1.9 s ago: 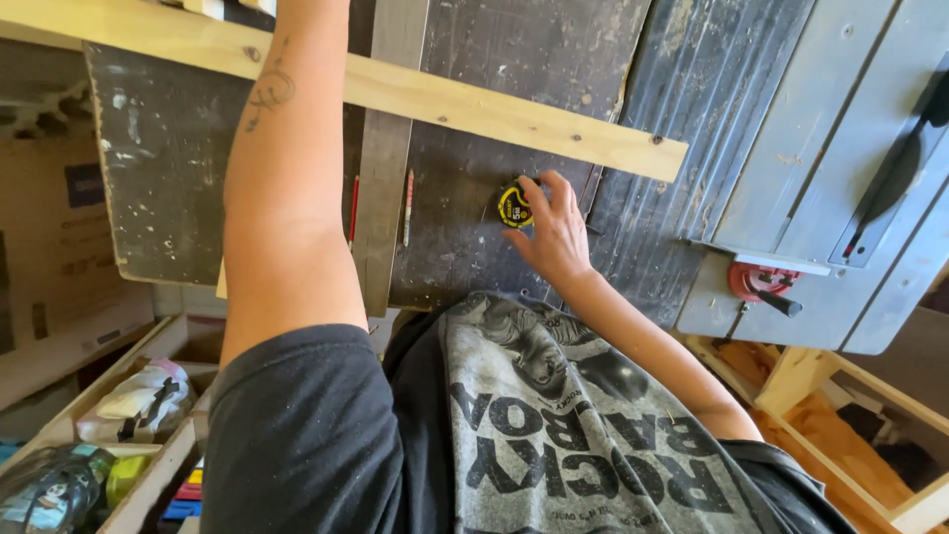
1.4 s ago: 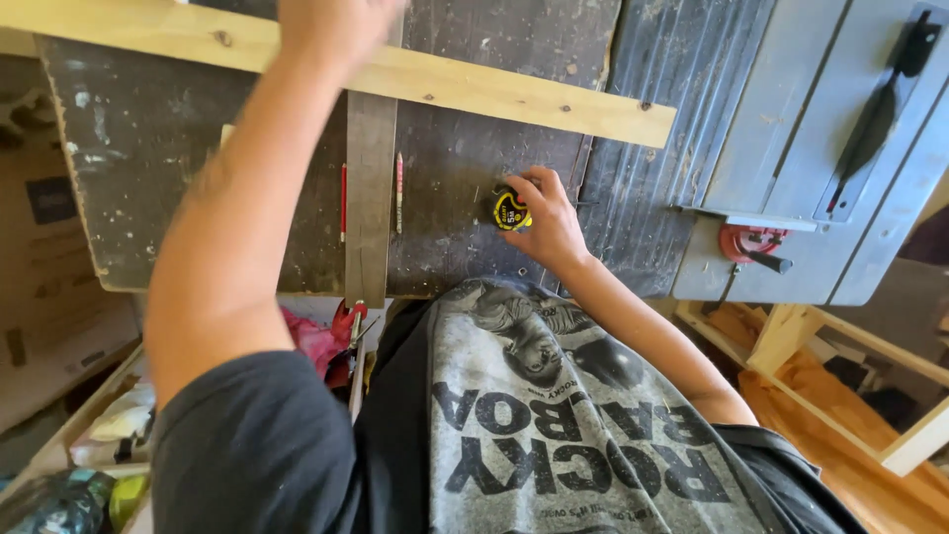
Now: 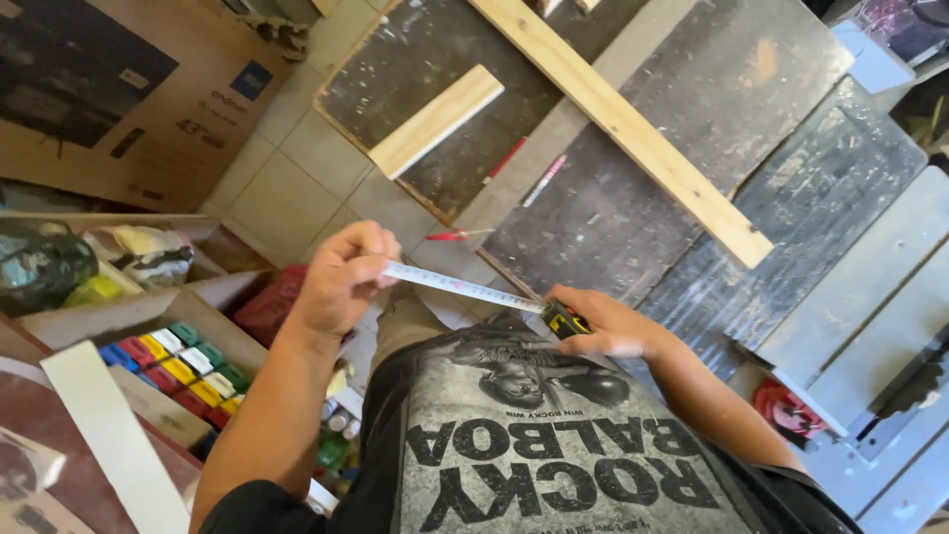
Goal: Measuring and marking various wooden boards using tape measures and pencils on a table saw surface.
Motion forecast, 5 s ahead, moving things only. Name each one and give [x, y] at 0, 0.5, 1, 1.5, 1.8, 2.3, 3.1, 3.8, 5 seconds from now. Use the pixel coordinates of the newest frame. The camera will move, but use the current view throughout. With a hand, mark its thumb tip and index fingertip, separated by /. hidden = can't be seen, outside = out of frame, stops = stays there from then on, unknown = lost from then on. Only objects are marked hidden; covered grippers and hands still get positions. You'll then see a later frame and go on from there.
yellow and black tape measure: [565, 320] [462, 293] [587, 126] [531, 42] [522, 46] [533, 56] [688, 220] [780, 288] [785, 288]
left hand: [391, 267]/[367, 274] [95, 117]/[89, 139] [493, 207]/[492, 170] [574, 181]/[597, 131] [574, 177]/[595, 129] [567, 170]/[589, 118] [557, 170]/[593, 119] [573, 166]/[595, 120] [566, 164]/[590, 117]
right hand: [553, 353]/[543, 317] [454, 273]/[467, 290] [560, 85]/[555, 104] [534, 10]/[518, 27] [516, 13]/[507, 29] [522, 27]/[518, 45] [680, 186]/[680, 202] [778, 252]/[775, 271] [774, 252]/[767, 267]

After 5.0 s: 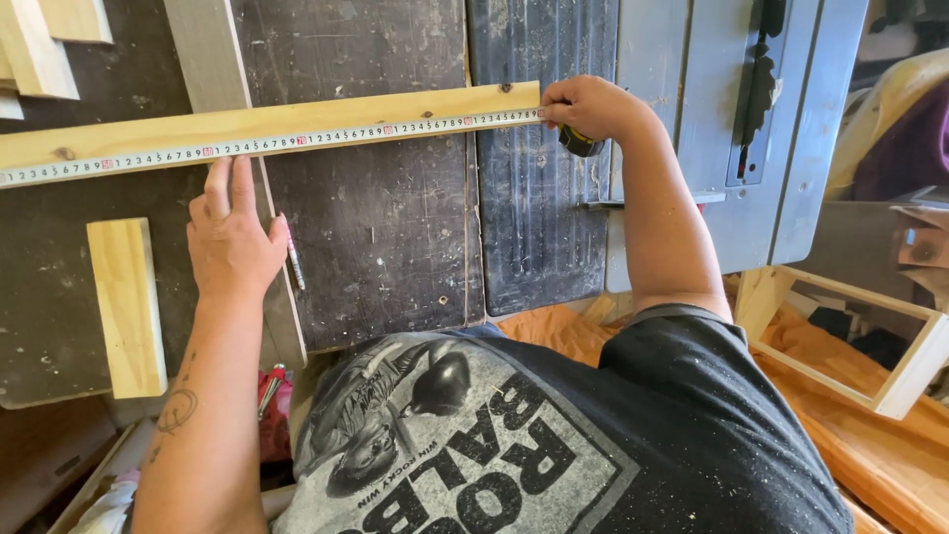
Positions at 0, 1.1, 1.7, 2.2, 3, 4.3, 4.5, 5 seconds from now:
left hand: [278, 221]/[241, 160] [277, 219]/[239, 160] [276, 218]/[238, 161] [279, 220]/[244, 163] [279, 220]/[243, 164] [1, 194]/[73, 239] outside/[61, 223] outside/[69, 226]

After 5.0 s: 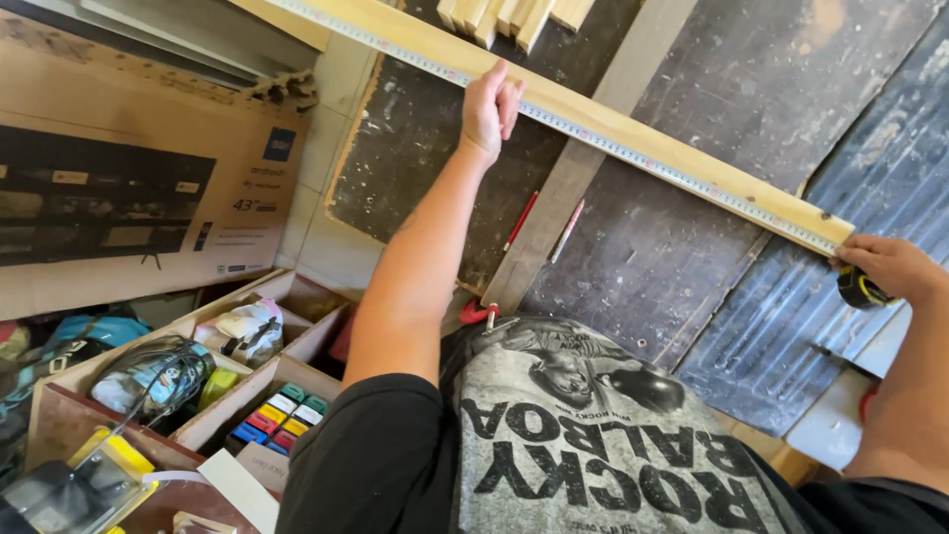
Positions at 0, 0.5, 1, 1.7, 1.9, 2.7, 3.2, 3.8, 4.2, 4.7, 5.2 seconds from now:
yellow and black tape measure: [863, 286] [849, 280] [865, 296] [864, 291] [866, 296] [788, 340] [754, 355] [638, 376] [606, 349] [541, 317] [567, 307]
pink and white pencil: [566, 231] [566, 231] [566, 231] [566, 231] [566, 231] [566, 231] [571, 216] [603, 239] [568, 285] [449, 228] [501, 191]
left hand: [502, 60]/[503, 121] [476, 68]/[496, 111] [486, 124]/[482, 92] [480, 120]/[467, 86] [485, 118]/[469, 86] [468, 121]/[469, 117] [564, 251]/[558, 247] [597, 258]/[584, 258] [581, 312]/[576, 307] [473, 255]/[459, 253] [508, 228]/[500, 217]
right hand: [840, 247]/[832, 266] [829, 243]/[828, 260] [847, 257]/[847, 276] [846, 254]/[837, 272] [848, 262]/[850, 279] [752, 295]/[741, 315] [729, 309]/[723, 326] [633, 345]/[613, 344] [587, 315]/[581, 320] [523, 282]/[525, 296] [560, 257]/[552, 278]

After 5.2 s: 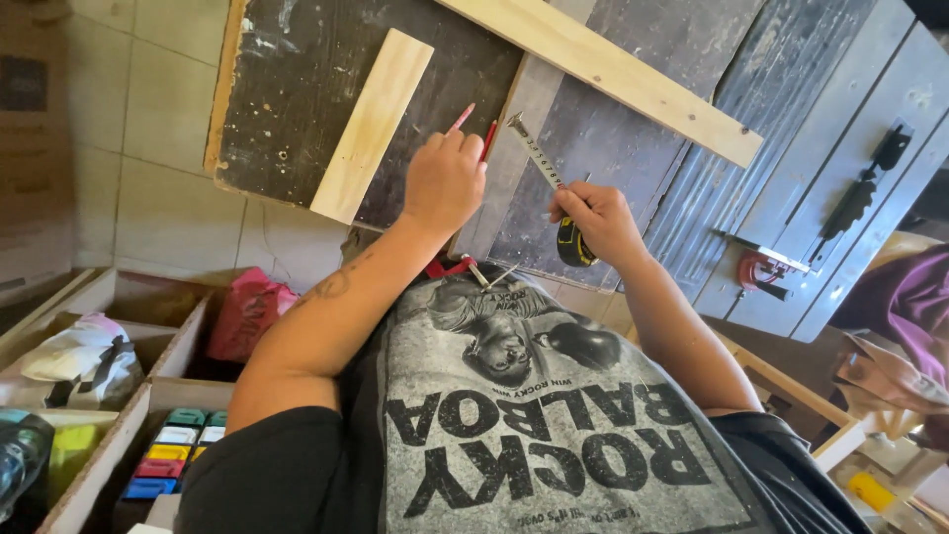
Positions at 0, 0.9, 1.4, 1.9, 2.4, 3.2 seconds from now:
yellow and black tape measure: [575, 242] [581, 183] [493, 180] [507, 36] outside outside
pink and white pencil: [458, 122] [451, 117] [434, 139] [434, 139] hidden hidden
red pencil: [488, 144] [471, 158] [354, 69] [358, 61] [503, 86] [505, 72]
left hand: [476, 166]/[470, 154] [475, 163]/[476, 162] [381, 65]/[395, 69] [375, 45]/[381, 49] [468, 79]/[501, 48] [476, 65]/[498, 49]
right hand: [560, 190]/[551, 214] [556, 132]/[550, 156] [461, 140]/[459, 138] outside/[462, 17] outside outside

